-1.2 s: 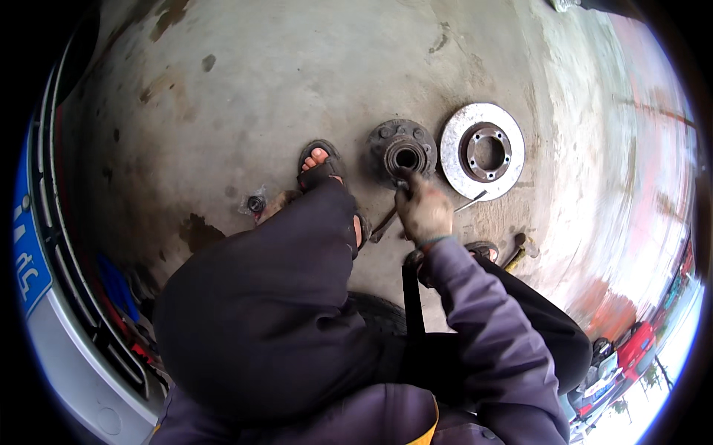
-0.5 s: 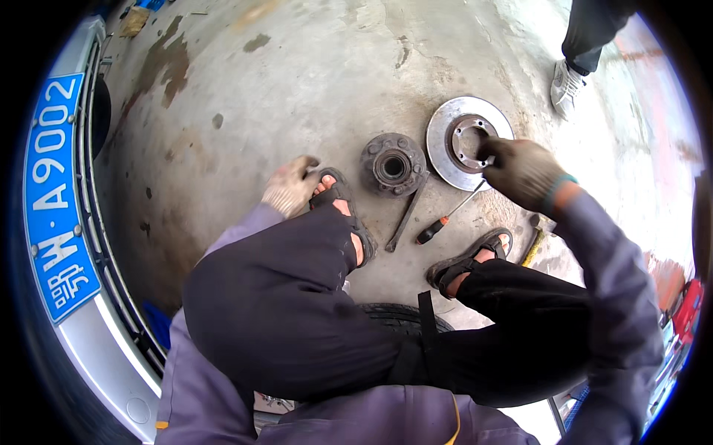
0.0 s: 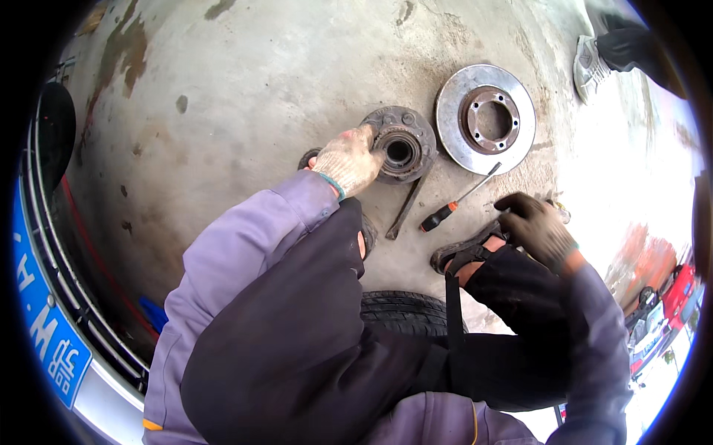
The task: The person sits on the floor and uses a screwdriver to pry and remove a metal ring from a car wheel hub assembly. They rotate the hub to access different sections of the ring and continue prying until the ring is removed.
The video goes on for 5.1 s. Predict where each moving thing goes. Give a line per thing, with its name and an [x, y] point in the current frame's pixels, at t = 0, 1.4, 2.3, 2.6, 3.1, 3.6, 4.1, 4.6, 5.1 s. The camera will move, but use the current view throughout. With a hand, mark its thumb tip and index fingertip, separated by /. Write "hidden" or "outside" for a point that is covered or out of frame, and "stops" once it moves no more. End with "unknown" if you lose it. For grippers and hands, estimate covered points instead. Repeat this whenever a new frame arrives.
flat screwdriver with black and orange handle: [457, 202] [383, 219] [387, 198] [384, 195] [381, 190] [385, 177] [392, 167] stops
left hand: [381, 155]/[372, 137] [304, 123]/[316, 129] [384, 177]/[382, 186] [381, 182]/[377, 192] [380, 176]/[379, 189] [382, 169]/[377, 184] [374, 172]/[368, 181] stops
right hand: [507, 221]/[504, 213] [381, 230]/[383, 224] [381, 207]/[378, 211] [386, 218]/[382, 207] [383, 221]/[381, 207] [388, 196]/[387, 181] [394, 176]/[412, 184] [399, 173]/[416, 180] [402, 172]/[421, 183]

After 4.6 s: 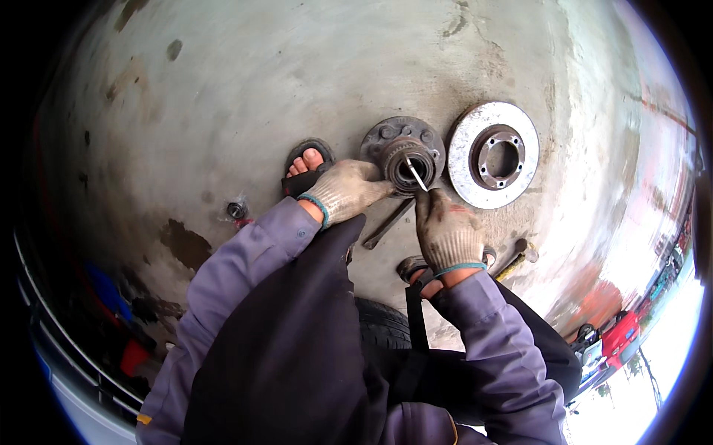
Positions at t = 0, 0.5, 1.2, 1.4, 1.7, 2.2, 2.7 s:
flat screwdriver with black and orange handle: [424, 189] [425, 191] [420, 190] [416, 190] [411, 211] [456, 187] [441, 169]
left hand: [388, 187]/[376, 190] [392, 185]/[375, 190] [394, 186]/[376, 191] [395, 185]/[378, 191] [383, 197]/[374, 181] [390, 177]/[378, 174] [397, 178]/[384, 167]
right hand: [417, 197]/[428, 207] [420, 197]/[432, 210] [415, 202]/[422, 200] [410, 198]/[418, 198] [408, 223]/[418, 219] [475, 208]/[474, 198] [442, 182]/[449, 182]

